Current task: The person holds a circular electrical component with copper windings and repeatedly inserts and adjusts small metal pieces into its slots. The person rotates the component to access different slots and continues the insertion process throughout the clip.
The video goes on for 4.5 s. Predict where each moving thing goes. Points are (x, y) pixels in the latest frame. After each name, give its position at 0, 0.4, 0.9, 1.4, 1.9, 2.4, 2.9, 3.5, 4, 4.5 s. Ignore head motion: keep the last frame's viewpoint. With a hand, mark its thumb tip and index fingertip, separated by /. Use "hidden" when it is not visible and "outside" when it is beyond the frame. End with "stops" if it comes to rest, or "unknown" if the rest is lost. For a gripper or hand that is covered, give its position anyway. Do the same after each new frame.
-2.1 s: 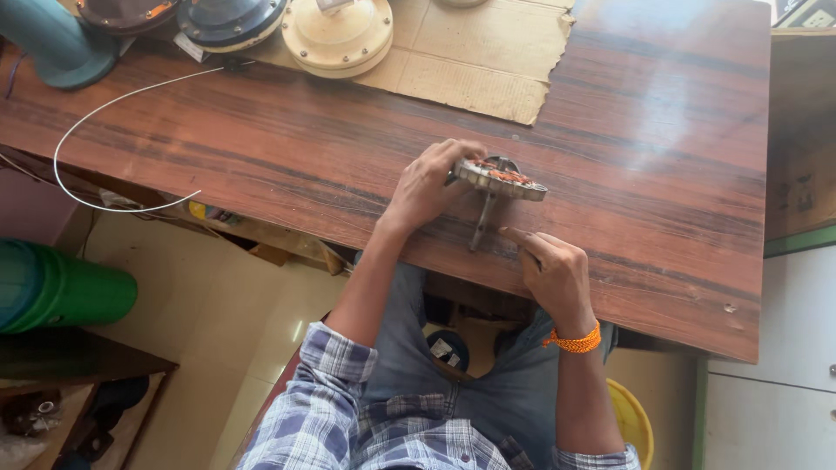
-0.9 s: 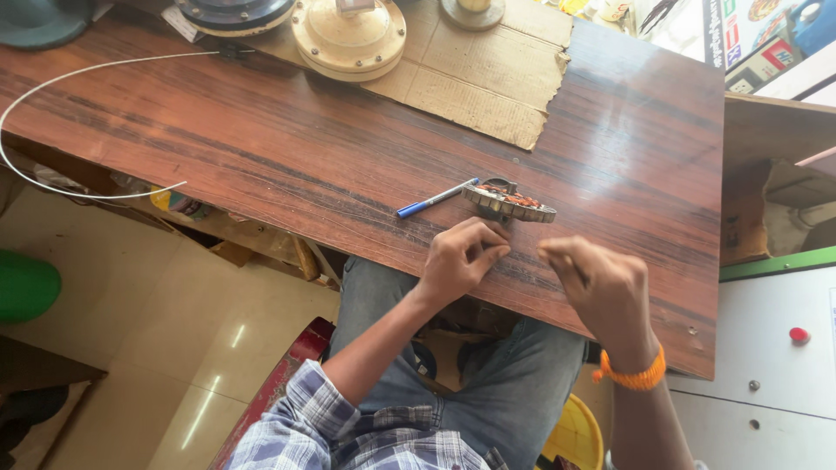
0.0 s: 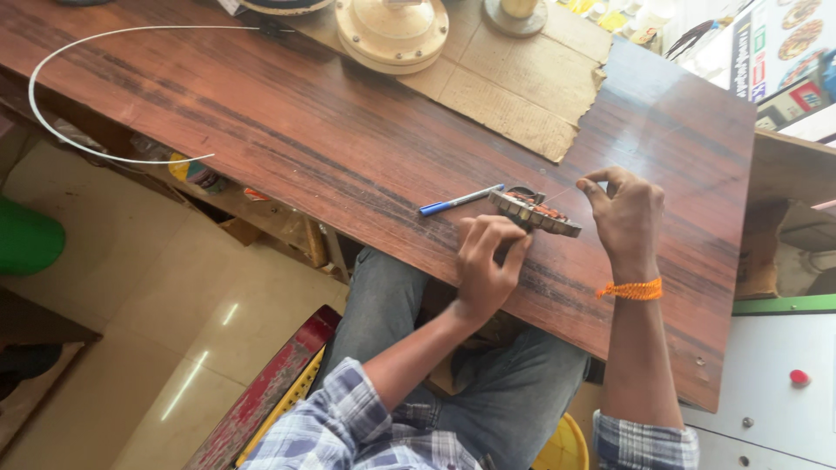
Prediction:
left hand: (534, 231)/(526, 225) (537, 236)/(555, 198) (527, 232)/(557, 206) (506, 260)/(528, 254) (512, 239)/(510, 238) (527, 224)/(519, 222) (538, 232)/(556, 199) (533, 229)/(558, 198) (501, 256)/(523, 250) (523, 245)/(523, 238)
right hand: (584, 180)/(588, 177) (611, 219)/(612, 216) (521, 266)/(524, 264) (529, 296)/(523, 290) (547, 209)/(548, 205) (569, 183)/(574, 180) (601, 210)/(606, 209) (528, 260)/(526, 254) (527, 291)/(522, 281) (552, 261)/(553, 253)

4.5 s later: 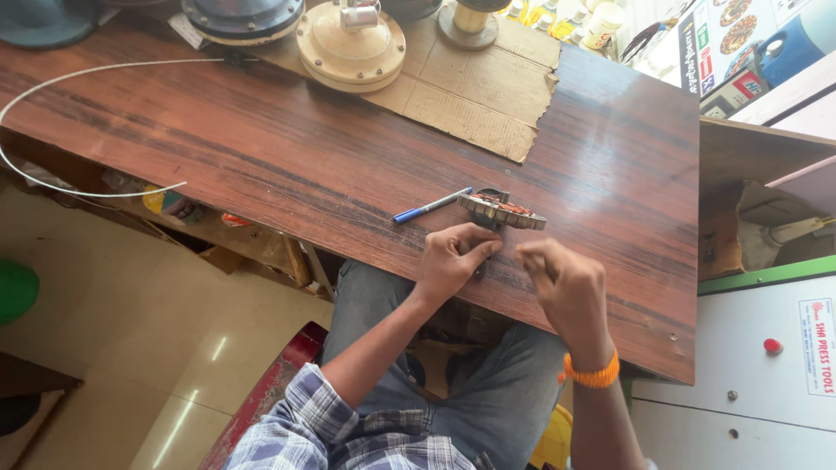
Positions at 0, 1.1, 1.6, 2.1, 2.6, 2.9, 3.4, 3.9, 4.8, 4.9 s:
left hand: (495, 243)/(495, 236) (509, 230)/(523, 202) (496, 228)/(520, 202) (500, 230)/(516, 202) (487, 255)/(512, 249) (486, 252)/(489, 243) (493, 233)/(492, 240) (508, 221)/(505, 227) (506, 232)/(518, 202) (504, 232)/(516, 203)
right hand: (523, 255)/(523, 247) (565, 193)/(569, 191) (516, 243)/(516, 240) (508, 259)/(503, 253) (507, 282)/(502, 276) (520, 277)/(516, 270) (510, 190)/(511, 187) (536, 191)/(537, 187) (545, 231)/(544, 221) (536, 236)/(534, 226)

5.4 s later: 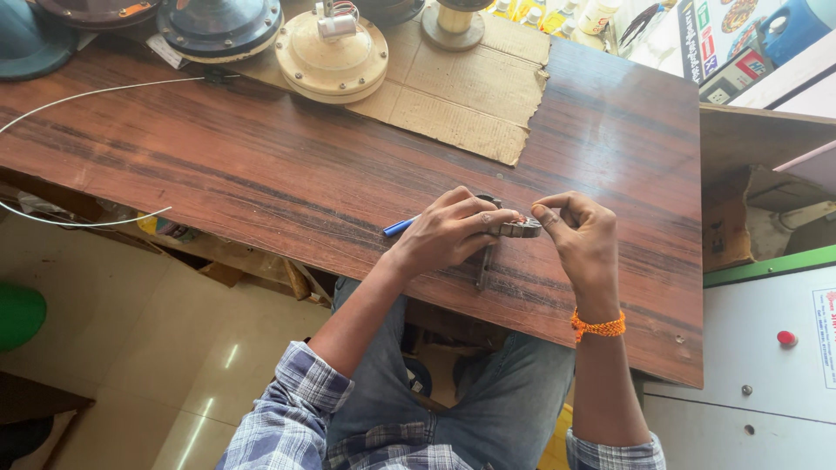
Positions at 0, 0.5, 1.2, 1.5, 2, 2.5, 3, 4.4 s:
left hand: (496, 244)/(522, 216) (487, 222)/(510, 207) (484, 212)/(504, 206) (494, 197)/(499, 213) (512, 201)/(495, 219) (483, 274)/(504, 256) (497, 262)/(493, 256) (500, 239)/(513, 207)
right hand: (535, 207)/(537, 205) (522, 207)/(522, 207) (531, 214)/(531, 211) (522, 244)/(522, 238) (499, 275)/(496, 268) (505, 292)/(499, 284) (528, 264)/(531, 260) (567, 198)/(568, 200)

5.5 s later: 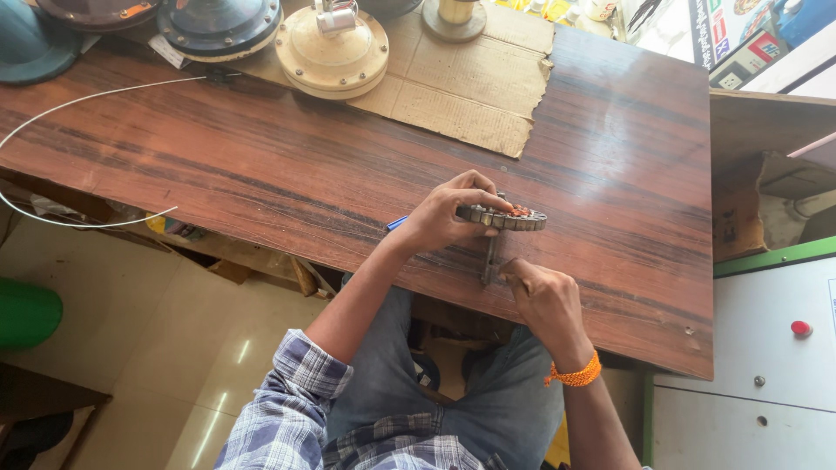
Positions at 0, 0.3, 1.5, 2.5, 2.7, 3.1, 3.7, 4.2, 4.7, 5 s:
left hand: (496, 235)/(511, 204) (477, 260)/(502, 249) (499, 222)/(492, 224) (492, 234)/(508, 203) (492, 234)/(509, 205) (489, 256)/(507, 245) (496, 261)/(492, 253) (501, 227)/(499, 224) (517, 237)/(523, 206) (499, 233)/(510, 205)
right hand: (509, 273)/(505, 270) (502, 299)/(496, 293) (537, 171)/(541, 169) (510, 256)/(514, 253) (504, 270)/(503, 267) (503, 301)/(495, 296) (518, 234)/(520, 229) (522, 176)/(527, 175) (559, 183)/(565, 180) (559, 212)/(561, 210)

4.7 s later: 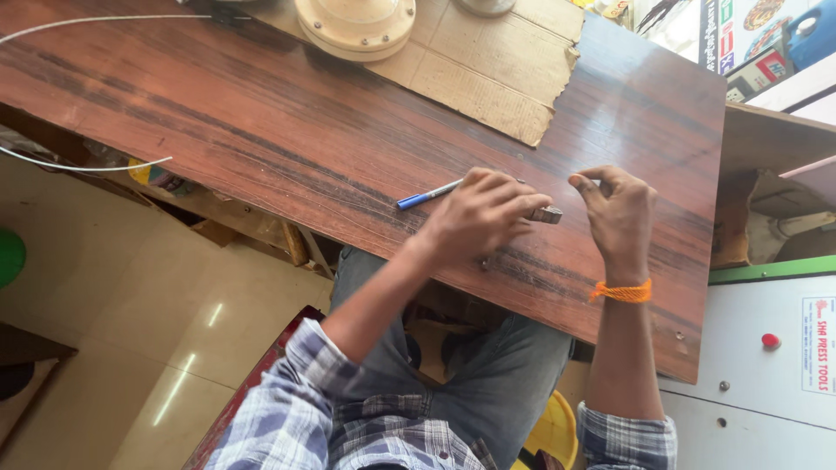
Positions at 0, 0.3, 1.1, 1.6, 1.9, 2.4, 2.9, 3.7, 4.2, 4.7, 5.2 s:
circular motor stator with copper windings: (522, 209) (518, 206) (518, 204) (513, 200) (502, 199) (515, 199) (522, 204) (519, 207) (517, 203) (505, 197) (512, 198)
left hand: (529, 228)/(541, 197) (510, 222)/(525, 195) (506, 220)/(529, 180) (498, 246)/(500, 239) (499, 228)/(498, 230) (511, 211)/(506, 211) (527, 230)/(535, 205) (513, 220)/(529, 187) (483, 241)/(509, 233) (497, 235)/(497, 225) (503, 213)/(498, 208)
right hand: (575, 177)/(580, 175) (576, 207)/(576, 205) (517, 255)/(514, 251) (529, 265)/(524, 254) (524, 203)/(526, 197) (535, 175)/(538, 172) (565, 192)/(569, 188) (514, 241)/(510, 232) (510, 266)/(505, 258) (525, 219)/(528, 212) (539, 171)/(542, 168)

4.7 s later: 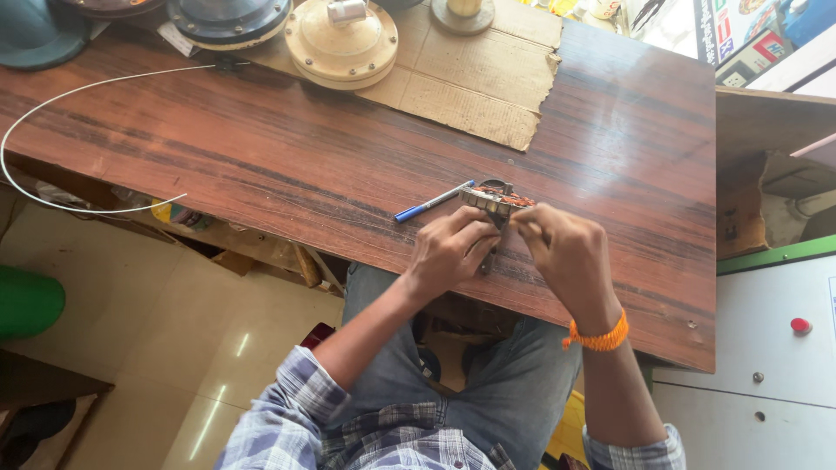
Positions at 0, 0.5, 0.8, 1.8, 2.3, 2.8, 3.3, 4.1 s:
circular motor stator with copper windings: (498, 202) (505, 203) (515, 203) (513, 208) (507, 204) (503, 202) (513, 204) (509, 205)
left hand: (493, 239)/(493, 230) (498, 218)/(494, 214) (518, 243)/(527, 211) (494, 216)/(509, 188) (493, 247)/(497, 237) (495, 222)/(497, 222) (508, 217)/(506, 215) (502, 219)/(497, 219)
right hand: (517, 221)/(519, 214) (529, 175)/(532, 171) (547, 181)/(553, 177) (512, 248)/(506, 244) (527, 266)/(521, 257) (521, 180)/(521, 176) (541, 183)/(546, 184) (562, 182)/(565, 182)

